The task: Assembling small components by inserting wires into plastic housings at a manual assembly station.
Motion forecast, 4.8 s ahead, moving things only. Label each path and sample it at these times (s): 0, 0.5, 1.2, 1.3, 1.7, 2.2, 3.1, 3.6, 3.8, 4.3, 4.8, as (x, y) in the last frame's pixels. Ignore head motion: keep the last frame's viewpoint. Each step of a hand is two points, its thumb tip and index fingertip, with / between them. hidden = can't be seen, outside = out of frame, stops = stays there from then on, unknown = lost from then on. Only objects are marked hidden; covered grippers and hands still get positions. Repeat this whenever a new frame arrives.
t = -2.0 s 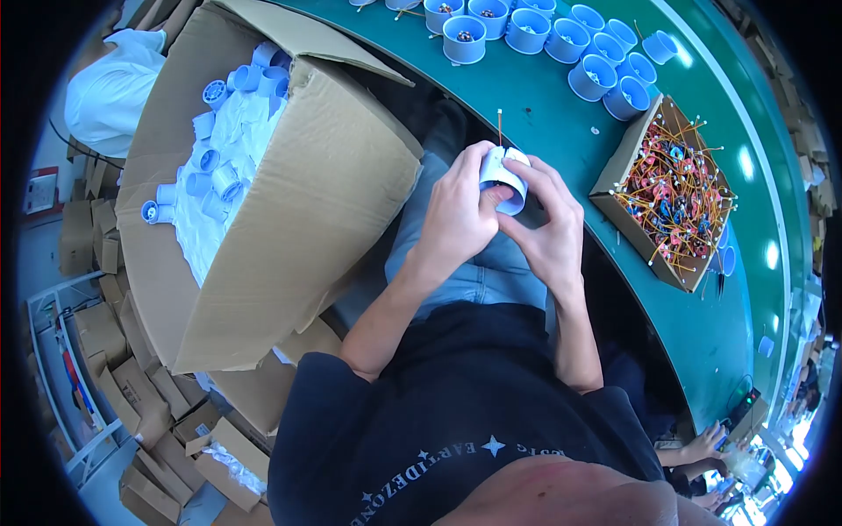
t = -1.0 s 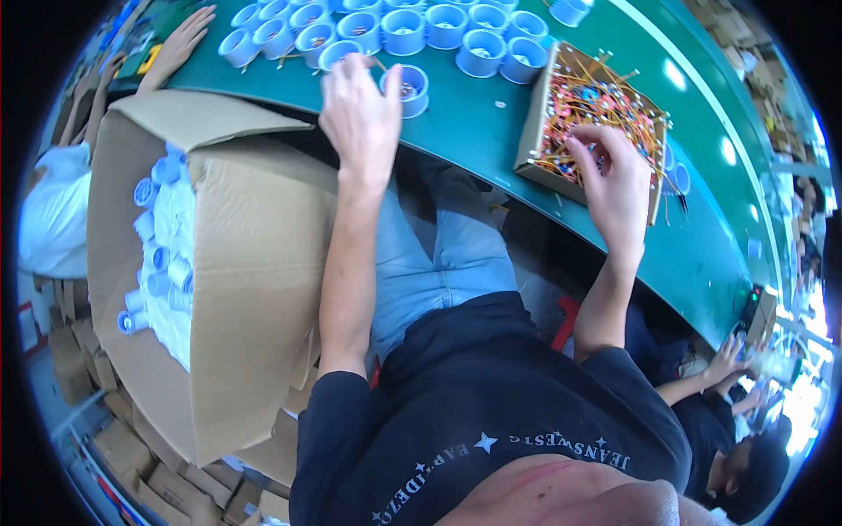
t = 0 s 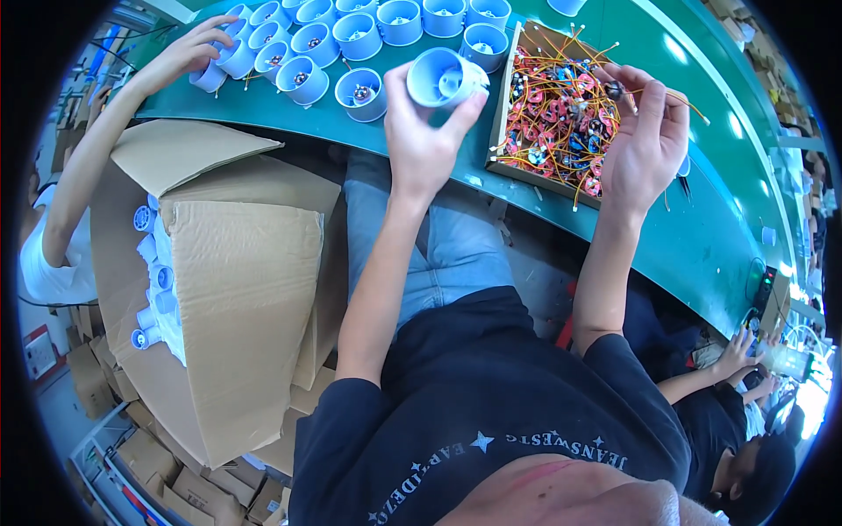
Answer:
light blue plastic housing: (445, 79) (422, 215) (424, 209) (408, 214) (396, 209) (395, 205) (395, 188) (401, 192) (405, 195) (384, 204) (403, 204)
small round component with orange wire: (618, 91) (592, 70) (585, 188) (475, 210) (429, 231) (409, 225) (429, 193) (412, 203) (413, 206) (395, 205) (394, 212)
left hand: (483, 102)/(429, 65) (447, 245)/(420, 179) (405, 239)/(416, 168) (373, 232)/(395, 162) (355, 223)/(397, 166) (334, 209)/(406, 171) (339, 189)/(396, 145) (372, 178)/(408, 149) (376, 173)/(409, 155) (348, 173)/(391, 166) (366, 178)/(402, 168)
right hand: (650, 84)/(636, 82) (583, 73)/(587, 82) (583, 149)/(580, 147) (507, 206)/(512, 198) (445, 243)/(447, 232) (424, 229)/(425, 221) (417, 208)/(420, 184) (413, 213)/(413, 199) (411, 216)/(412, 200) (409, 208)/(405, 197) (413, 215)/(403, 200)

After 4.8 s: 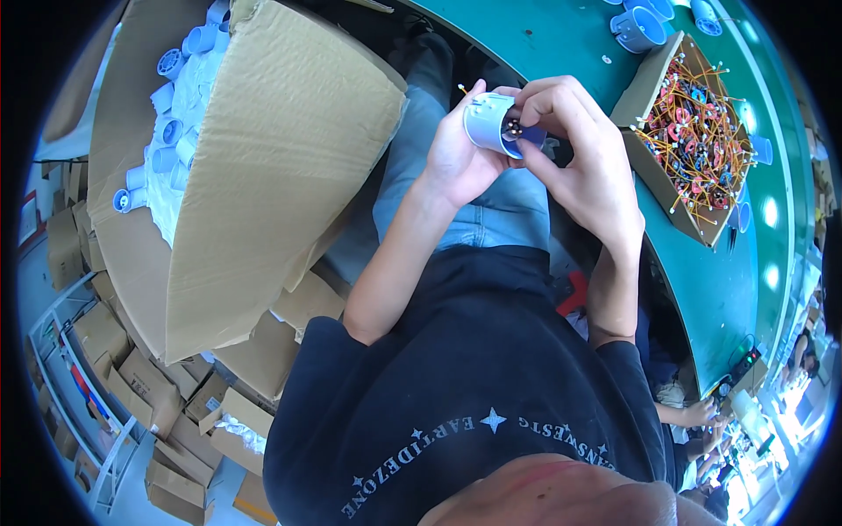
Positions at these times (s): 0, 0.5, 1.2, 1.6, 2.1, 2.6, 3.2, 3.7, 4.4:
light blue plastic housing: (501, 125) (495, 124) (505, 125) (509, 132) (506, 133) (509, 132) (497, 113) (496, 113) (507, 89)
small round component with orange wire: (512, 128) (509, 135) hidden hidden (533, 147) (526, 145) (515, 116) (516, 118) (510, 89)
left hand: (467, 82)/(515, 89) (452, 71)/(516, 87) (470, 72)/(530, 101) (475, 73)/(533, 106) (467, 67)/(532, 104) (473, 70)/(536, 110) (450, 61)/(516, 77) (444, 53)/(509, 76) (452, 27)/(516, 52)
right hand: (526, 140)/(533, 119) (519, 148)/(525, 128) (535, 154)/(524, 129) (526, 165)/(522, 148) (543, 162)/(548, 144) (528, 161)/(537, 141) (515, 131)/(525, 113) (515, 133)/(530, 116) (512, 134)/(556, 76)

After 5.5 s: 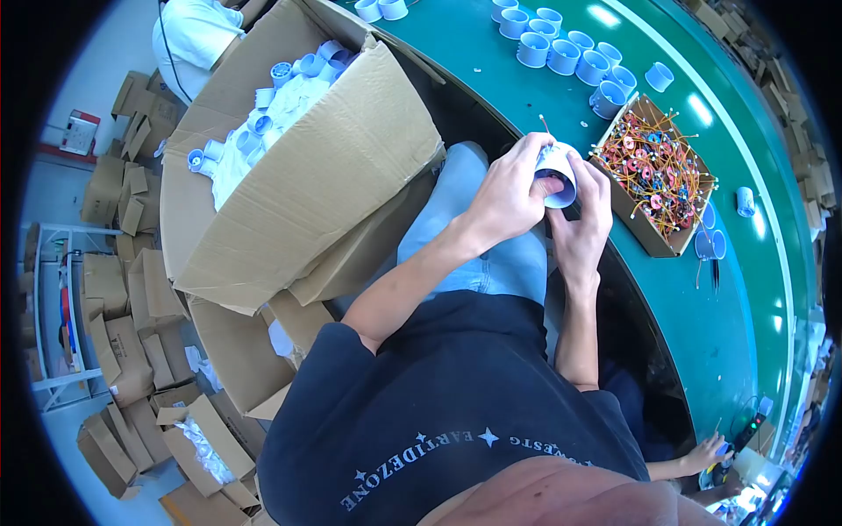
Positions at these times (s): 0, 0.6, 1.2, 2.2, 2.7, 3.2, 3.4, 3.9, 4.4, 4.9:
light blue plastic housing: (554, 176) (527, 120) (546, 121) (529, 128) (544, 134) (519, 87) (458, 28) (453, 3) stops
small round component with orange wire: hidden (517, 104) (542, 103) (520, 114) (531, 94) (520, 76) (457, 23) outside hidden hidden
light blue plastic housing: (533, 50) (533, 50) (533, 50) (533, 50) (533, 50) (533, 50) (533, 50) (536, 46) (529, 111) (510, 155)
left hand: (558, 179)/(550, 142) (534, 122)/(526, 106) (554, 131)/(541, 105) (533, 136)/(532, 102) (541, 132)/(539, 100) (507, 72)/(504, 63) (449, 18)/(443, 22) (526, 48)/(500, 35) (523, 125)/(513, 93) (486, 158)/(516, 150)
right hand: (544, 196)/(568, 152) (516, 144)/(535, 100) (533, 143)/(557, 101) (525, 150)/(538, 107) (525, 157)/(557, 120) (522, 140)/(554, 112) (526, 144)/(552, 120) (522, 151)/(534, 140) (646, 172)/(652, 160) (640, 164)/(649, 154)

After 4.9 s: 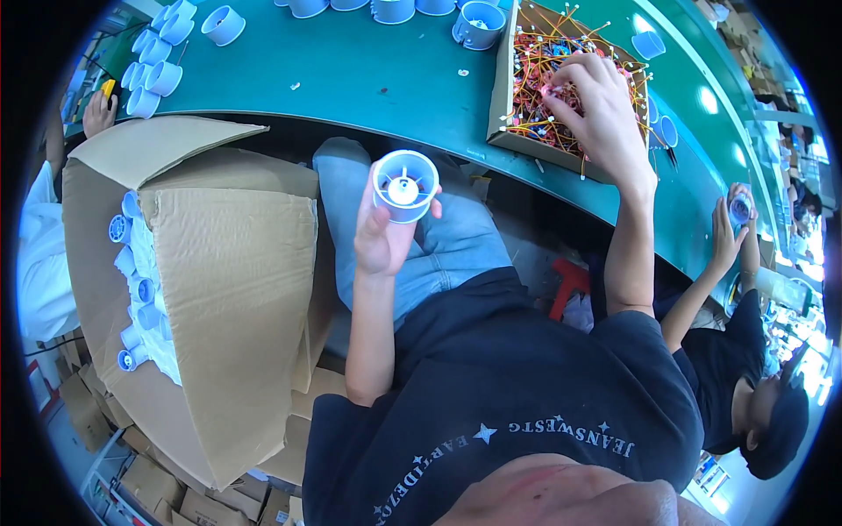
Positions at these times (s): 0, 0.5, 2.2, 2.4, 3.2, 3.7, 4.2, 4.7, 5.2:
light blue plastic housing: (404, 185) (389, 140) hidden (400, 146) (409, 155) (401, 164) (396, 163) (377, 173) (387, 162)
small round component with orange wire: (550, 92) (650, 78) (484, 179) (486, 183) (417, 155) (383, 169) (387, 172) (363, 182) (368, 172)
left hand: (381, 212)/(402, 157) (340, 152)/(394, 104) unknown
right hand: (557, 95)/(563, 78) (645, 79)/(643, 58) (498, 185)/(497, 157) (496, 187)/(494, 159) (442, 162)/(450, 144) (416, 176)/(417, 155) (417, 173)/(420, 159) (401, 183)/(410, 166) (415, 186)/(418, 155)

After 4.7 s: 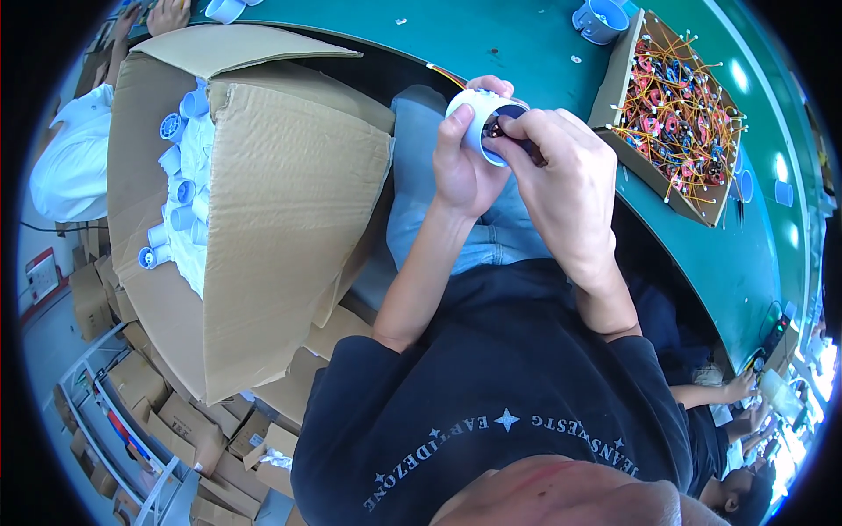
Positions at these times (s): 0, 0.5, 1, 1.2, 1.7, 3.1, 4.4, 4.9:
light blue plastic housing: (485, 126) (498, 118) (512, 123) (509, 115) (493, 116) (495, 97) outside hidden
small round component with orange wire: (493, 126) (502, 118) (517, 135) (517, 125) (495, 122) (490, 93) outside hidden
light blue plastic housing: hidden hidden hidden hidden outside outside (504, 113) (492, 136)
small round component with orange wire: hidden hidden hidden hidden hidden hidden (700, 126) (599, 136)
left hand: (457, 104)/(499, 86) (436, 84)/(493, 82) (452, 88)/(485, 83) (503, 112)/(481, 80) (513, 124)/(491, 78) (477, 64)/(480, 54) (509, 138)/(491, 72) (495, 183)/(484, 88)
right hand: (497, 145)/(513, 131) (511, 152)/(523, 123) (494, 167)/(512, 92) (492, 165)/(506, 90) (494, 161)/(509, 75) (498, 146)/(523, 102) (715, 122)/(702, 112) (603, 126)/(581, 135)

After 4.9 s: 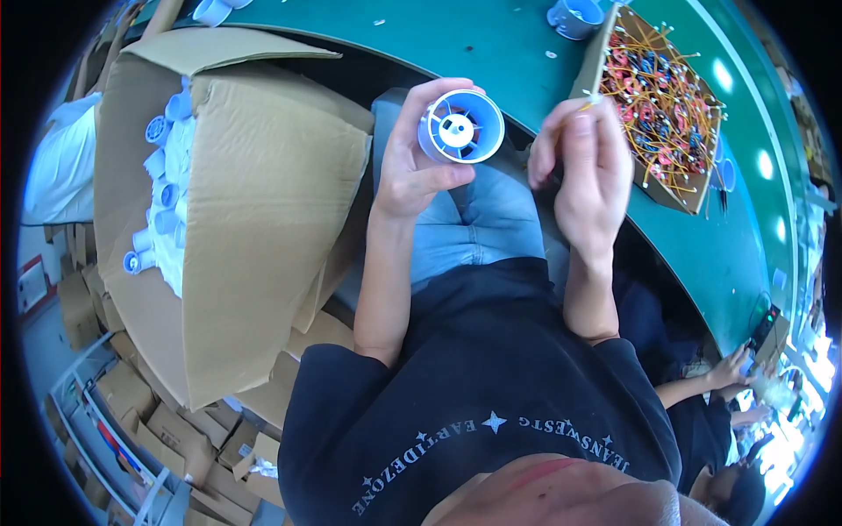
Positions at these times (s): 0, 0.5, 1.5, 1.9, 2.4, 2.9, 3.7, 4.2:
light blue plastic housing: (462, 128) (439, 147) (417, 123) (415, 131) (433, 126) (453, 123) (469, 116) (468, 116)
small round component with orange wire: (568, 121) (552, 126) (522, 135) (522, 134) (467, 138) (472, 132) (473, 120) (475, 117)
left hand: (466, 175)/(455, 83) (409, 185)/(460, 111) (439, 170)/(402, 73) (430, 181)/(389, 68) (392, 150)/(439, 79) (427, 126)/(467, 85) (423, 110)/(475, 84) (432, 119)/(465, 81)
right hand: (572, 111)/(551, 122) (479, 137)/(485, 138) (528, 145)/(522, 117) (529, 139)/(516, 116) (463, 157)/(472, 118) (470, 143)/(496, 100) (486, 138)/(494, 107) (475, 132)/(493, 121)

